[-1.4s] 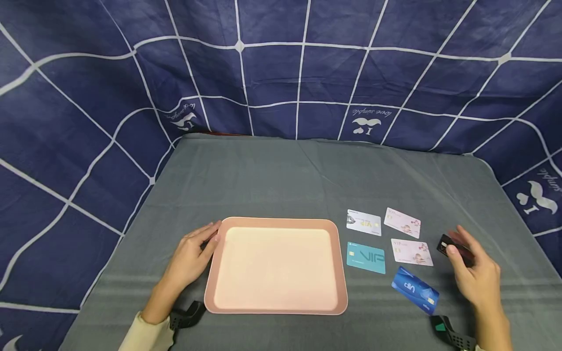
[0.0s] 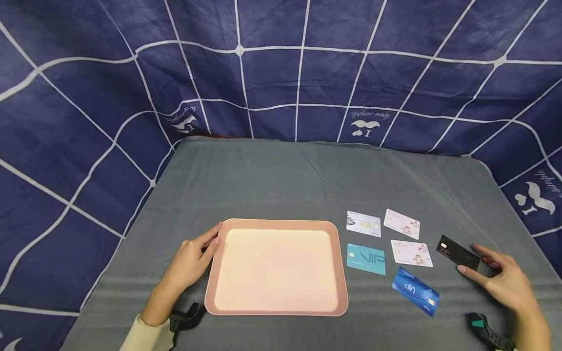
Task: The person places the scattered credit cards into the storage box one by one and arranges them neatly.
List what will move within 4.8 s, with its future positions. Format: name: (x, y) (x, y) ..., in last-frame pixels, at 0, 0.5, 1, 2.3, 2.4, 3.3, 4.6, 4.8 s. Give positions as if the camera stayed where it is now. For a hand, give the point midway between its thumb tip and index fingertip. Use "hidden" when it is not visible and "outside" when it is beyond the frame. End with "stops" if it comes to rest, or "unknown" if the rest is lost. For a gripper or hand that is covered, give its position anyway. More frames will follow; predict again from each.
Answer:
black VIP card: (458, 253) (458, 253) (458, 253) (461, 257) (461, 257) (458, 253) (436, 240) (429, 235)
right hand: (472, 260) (467, 257) (467, 261) (464, 263) (464, 264) (467, 262) (443, 250) (436, 247)

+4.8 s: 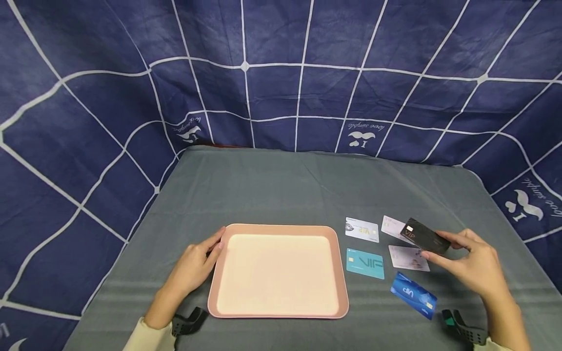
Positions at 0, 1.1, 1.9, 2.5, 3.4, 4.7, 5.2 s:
black VIP card: (425, 237) (370, 233) (342, 234) (320, 243) (300, 242) (260, 238) (252, 242)
right hand: (431, 249) (376, 243) (346, 244) (321, 252) (301, 248) (260, 246) (251, 249)

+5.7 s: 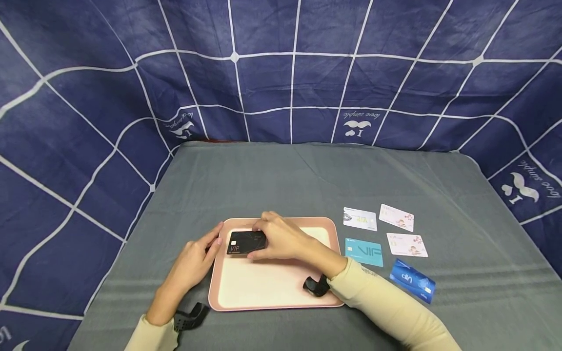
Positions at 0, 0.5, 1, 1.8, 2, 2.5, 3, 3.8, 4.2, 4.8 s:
right hand: (247, 248) (246, 249) (246, 246) (246, 244) (246, 243) (245, 242) (243, 245) (253, 238) (260, 243) (282, 238)

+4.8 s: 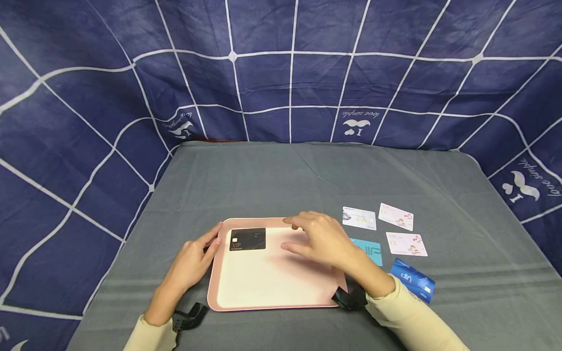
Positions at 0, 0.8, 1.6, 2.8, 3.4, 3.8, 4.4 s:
right hand: (280, 237) (302, 217) (327, 204) (361, 208) (368, 218) (369, 219) (370, 222)

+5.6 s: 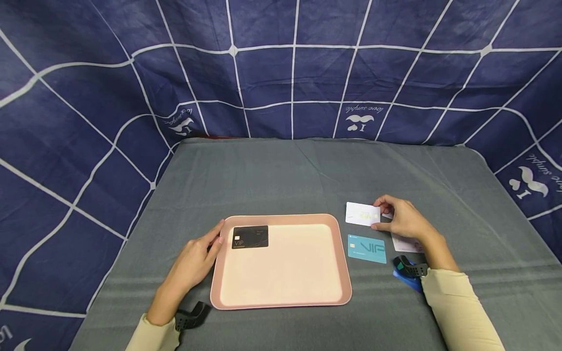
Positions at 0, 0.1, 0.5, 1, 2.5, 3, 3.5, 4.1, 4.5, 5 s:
white card with gold VIP lettering: (363, 214) (363, 215) (363, 215) (363, 215) (363, 206) (361, 203) (358, 204) (350, 207) (343, 211) (337, 217)
right hand: (373, 219) (373, 219) (372, 220) (372, 220) (373, 212) (373, 210) (370, 210) (363, 213) (355, 217) (348, 222)

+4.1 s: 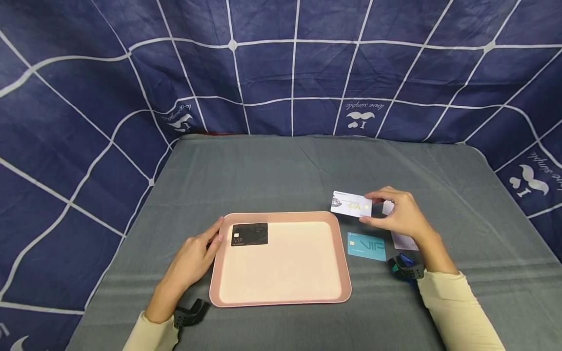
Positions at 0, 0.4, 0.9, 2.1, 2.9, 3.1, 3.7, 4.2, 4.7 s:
white card with gold VIP lettering: (351, 205) (344, 209) (338, 214) (316, 222) (303, 223) (300, 222) (297, 219) (292, 218) (281, 223)
right hand: (363, 211) (356, 215) (349, 220) (325, 227) (311, 226) (309, 226) (306, 220) (301, 219) (289, 223)

